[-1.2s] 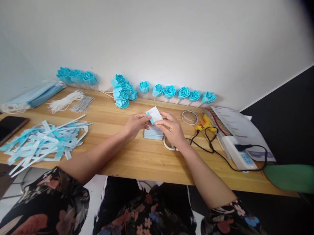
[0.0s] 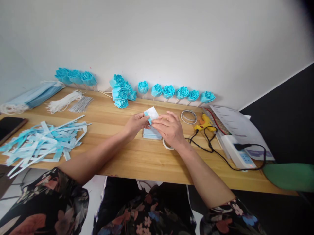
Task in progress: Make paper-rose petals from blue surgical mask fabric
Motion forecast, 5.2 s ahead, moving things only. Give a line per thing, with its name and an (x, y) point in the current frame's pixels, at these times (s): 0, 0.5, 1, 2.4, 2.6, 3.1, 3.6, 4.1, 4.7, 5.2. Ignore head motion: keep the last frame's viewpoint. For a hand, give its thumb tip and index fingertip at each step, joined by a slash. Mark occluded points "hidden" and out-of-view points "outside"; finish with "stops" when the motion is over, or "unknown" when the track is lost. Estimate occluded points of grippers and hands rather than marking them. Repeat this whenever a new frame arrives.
folded blue and white mask fabric piece: (152, 114) (153, 114) (154, 115) (157, 120) (156, 123) stops
left hand: (152, 117)/(153, 118) (154, 120)/(155, 118) (155, 120)/(156, 115) (155, 119)/(154, 124) (156, 122)/(153, 128) (153, 119)/(151, 125) (155, 120)/(152, 126) (156, 122)/(153, 130) (155, 119)/(154, 125) (155, 119)/(153, 125)
right hand: (155, 125)/(150, 128) (158, 122)/(156, 122) (159, 121)/(158, 120) (159, 119)/(160, 107) (160, 119)/(158, 116) (160, 123)/(155, 126) (158, 122)/(158, 112) (158, 121)/(159, 121) (160, 123)/(154, 124) (161, 120)/(157, 119)

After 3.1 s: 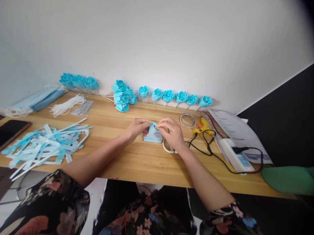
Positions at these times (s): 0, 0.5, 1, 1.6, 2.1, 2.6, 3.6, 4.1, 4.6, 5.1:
folded blue and white mask fabric piece: (154, 127) (156, 126) (157, 128) (154, 128) (155, 127) (157, 127) (159, 126) (158, 125) (157, 127) (153, 121)
right hand: (160, 127)/(155, 129) (158, 126)/(158, 116) (158, 125)/(159, 125) (160, 126)/(155, 127) (161, 123)/(157, 123) (157, 128)/(159, 133) (166, 120)/(163, 127) (158, 126)/(161, 130) (159, 125)/(162, 130) (162, 125)/(156, 115)

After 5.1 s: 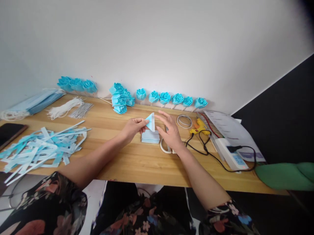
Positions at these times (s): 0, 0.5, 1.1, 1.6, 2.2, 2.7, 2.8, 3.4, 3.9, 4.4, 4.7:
folded blue and white mask fabric piece: (151, 122) (152, 122) (153, 122) (152, 123) (154, 127) (153, 130) (152, 130) (153, 129) (149, 125) (147, 122) (147, 122)
left hand: (150, 120)/(146, 128) (153, 123)/(148, 129) (154, 124)/(149, 130) (154, 127)/(150, 130) (155, 131)/(150, 135) (156, 130)/(150, 134) (156, 130)/(150, 133) (156, 128)/(151, 131) (152, 126)/(148, 128) (148, 122)/(144, 123) (148, 123)/(145, 124)
right hand: (159, 126)/(154, 116) (154, 127)/(153, 128) (154, 127)/(157, 118) (154, 128)/(153, 119) (154, 128)/(153, 128) (156, 127)/(152, 127) (156, 127)/(150, 127) (157, 128)/(149, 126) (156, 127)/(149, 126) (208, 142)/(204, 143) (210, 172)/(210, 173)

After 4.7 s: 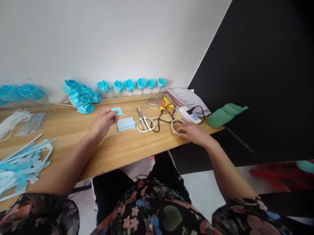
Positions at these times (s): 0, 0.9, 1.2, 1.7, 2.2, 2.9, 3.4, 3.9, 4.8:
folded blue and white mask fabric piece: (117, 112) (118, 111) (117, 112) (114, 109) (115, 109) (107, 104) (110, 107) (115, 108) (115, 109)
thicker white tape roll: (178, 127) (159, 116) (139, 122) (130, 123) (130, 124) (122, 119) (119, 116) (152, 97) (151, 100)
left hand: (118, 111)/(115, 114) (119, 110)/(117, 115) (119, 111)/(118, 118) (116, 107)/(113, 115) (117, 107)/(112, 116) (109, 102)/(107, 113) (111, 105)/(111, 114) (117, 107)/(115, 114) unknown
right hand: (179, 133)/(179, 134) (168, 115)/(165, 112) (149, 117)/(145, 114) (136, 120)/(136, 112) (140, 114)/(140, 119) (136, 121)/(132, 121) (120, 124)/(123, 127) (154, 100)/(155, 102) (9, 127)/(39, 129)

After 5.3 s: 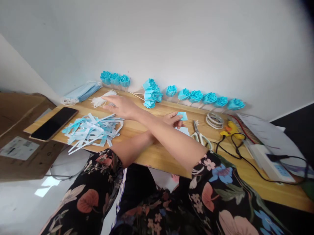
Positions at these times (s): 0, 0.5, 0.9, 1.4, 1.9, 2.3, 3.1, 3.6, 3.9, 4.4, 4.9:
thicker white tape roll: (215, 119) (215, 119) (216, 119) (216, 118) (217, 117) (230, 109) (230, 109) (214, 113) (212, 118) (219, 115) (216, 118)
thin, nearly empty tape roll: (214, 123) (214, 123) (214, 123) (214, 123) (214, 120) (223, 112) (222, 113) (221, 111) (219, 114) (215, 119) (213, 119)
left hand: (184, 115)/(178, 120) (181, 115)/(180, 122) (186, 119)/(181, 123) stops
right hand: (102, 108)/(98, 101) (185, 115)/(176, 111) (217, 122)/(214, 117) (213, 122)/(214, 120) (213, 124)/(211, 123) (229, 108)/(227, 111) (226, 114)/(224, 114) (209, 118)/(210, 118) (212, 123)/(211, 122) (218, 117)/(217, 117) (218, 121)/(216, 116)

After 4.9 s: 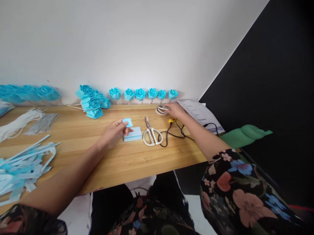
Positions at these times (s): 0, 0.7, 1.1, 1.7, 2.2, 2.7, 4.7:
right hand: (165, 112)/(163, 107) (163, 115)/(163, 114) (165, 111)/(164, 112) (161, 112)/(162, 112) (178, 103)/(178, 104) (167, 112)/(164, 113) (200, 209)/(190, 199)

